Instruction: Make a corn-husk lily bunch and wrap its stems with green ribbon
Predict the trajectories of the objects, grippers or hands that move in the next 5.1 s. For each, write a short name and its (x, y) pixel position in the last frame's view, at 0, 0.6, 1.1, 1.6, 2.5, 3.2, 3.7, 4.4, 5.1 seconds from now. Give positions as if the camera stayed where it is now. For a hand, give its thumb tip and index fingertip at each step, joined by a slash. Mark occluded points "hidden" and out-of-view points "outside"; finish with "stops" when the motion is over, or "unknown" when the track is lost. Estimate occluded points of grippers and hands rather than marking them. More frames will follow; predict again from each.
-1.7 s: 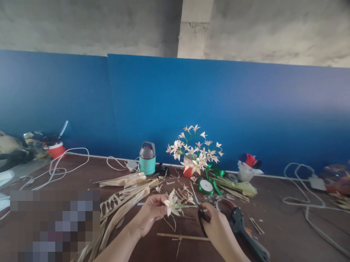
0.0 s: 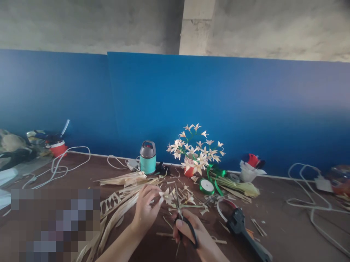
black-handled scissors: (180, 217) (180, 218) (180, 219) (181, 220) (181, 221) (181, 222) (182, 223) (202, 206) (201, 207)
corn-husk lily blossom: (167, 196) (169, 197) (168, 198) (167, 197) (167, 196) (168, 196) (168, 196) (170, 200) (171, 204)
left hand: (160, 196)/(162, 198) (164, 198)/(165, 201) (164, 198)/(165, 201) (164, 197)/(163, 200) (161, 197)/(164, 198) (160, 197)/(163, 199) (162, 198)/(163, 200) (168, 203)/(167, 204) (173, 207)/(168, 208)
right hand: (177, 220)/(174, 220) (175, 221)/(173, 221) (175, 221)/(173, 222) (173, 222)/(173, 226) (172, 225)/(173, 228) (172, 227)/(175, 229) (174, 227)/(176, 227) (203, 214)/(205, 212) (201, 212)/(205, 212)

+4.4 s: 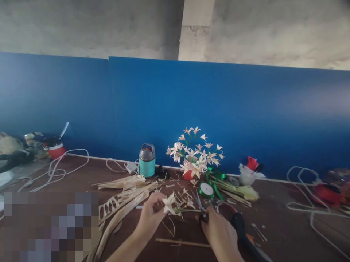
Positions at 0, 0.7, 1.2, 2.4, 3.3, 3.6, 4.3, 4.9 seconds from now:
corn-husk lily blossom: (169, 204) (170, 208) (173, 213) (169, 210) (171, 211) (171, 213) (168, 207) (167, 199)
green leafy stem: (188, 211) (187, 211) (183, 214) hidden hidden hidden hidden (176, 212)
left hand: (168, 207)/(166, 208) (172, 212)/(167, 212) (177, 215)/(169, 215) (174, 215)/(171, 220) (177, 218)/(171, 218) (175, 218)/(168, 220) (173, 212)/(168, 213) (169, 203)/(167, 208)
right hand: (203, 218)/(205, 216) (201, 216)/(205, 216) (184, 203)/(182, 213) (172, 206)/(175, 213) (175, 209)/(175, 216) (172, 210)/(174, 217) (174, 204)/(178, 213) (176, 197)/(177, 210)

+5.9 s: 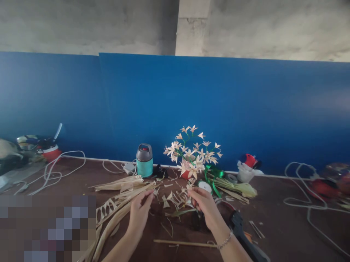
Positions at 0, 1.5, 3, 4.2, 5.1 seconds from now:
corn-husk lily blossom: (191, 189) (180, 199) stops
corn-husk lily blossom: (167, 199) (167, 199) (169, 197) (164, 192) (168, 191)
thin yellow-tipped stamen: hidden hidden hidden (202, 203) (192, 197)
left hand: (153, 194)/(155, 192) (144, 190)/(144, 186) (166, 199)/(167, 200) (162, 197)/(161, 196) (165, 197)/(166, 198)
right hand: (188, 190)/(189, 194) (186, 203)/(183, 207) (192, 218)/(191, 220) (201, 202)/(199, 203) (195, 199)/(192, 200)

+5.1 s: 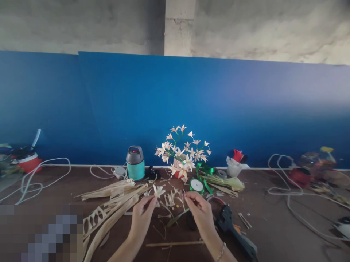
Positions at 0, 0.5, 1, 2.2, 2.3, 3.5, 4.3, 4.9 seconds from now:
corn-husk lily blossom: (158, 193) (158, 196) (158, 195) (162, 199) (163, 199) (169, 210) stops
thin yellow-tipped stamen: (184, 196) (182, 199) (165, 216) (166, 212) (166, 212) hidden hidden hidden
left hand: (156, 199)/(159, 200) (161, 201)/(160, 204) (160, 202)/(159, 208) (163, 207)/(162, 211) (163, 207)/(163, 210) (164, 212)/(167, 213) (168, 214)/(166, 219) (168, 213)/(165, 221)
right hand: (186, 198)/(184, 199) (186, 201)/(182, 201) (171, 215)/(168, 217) (167, 217)/(164, 220) (168, 218)/(164, 220) (177, 217)/(173, 219) stops

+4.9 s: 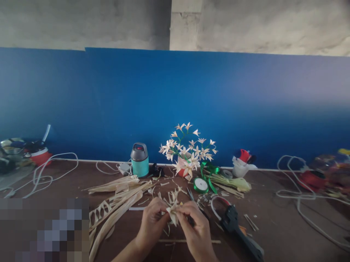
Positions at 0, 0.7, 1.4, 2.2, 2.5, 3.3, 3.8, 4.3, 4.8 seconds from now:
corn-husk lily blossom: (173, 210) (175, 211) (175, 209) (172, 202) (167, 197) stops
thin yellow-tipped stamen: hidden hidden hidden (182, 205) (178, 207) (172, 209) (172, 210) stops
left hand: (172, 211)/(169, 218) (173, 212)/(170, 219) (172, 211)/(171, 216) (170, 208)/(168, 212) (171, 203)/(169, 207) (167, 202)/(169, 206) (168, 203)/(171, 205) (169, 204)/(173, 205) (168, 204)/(171, 210)
right hand: (180, 213)/(177, 218) (181, 214)/(177, 217) (180, 214)/(177, 217) (186, 207)/(184, 210) (179, 212)/(178, 215) (174, 214)/(171, 218) (174, 216)/(170, 218) (172, 216)/(169, 221) (171, 218)/(169, 224)

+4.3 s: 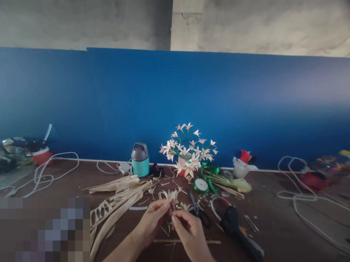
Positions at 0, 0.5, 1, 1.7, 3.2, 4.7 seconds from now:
left hand: (169, 204)/(173, 205) (169, 204)/(172, 210) (169, 203)/(172, 206) (168, 203)/(173, 204) (170, 204)/(173, 210) (175, 208)/(172, 213)

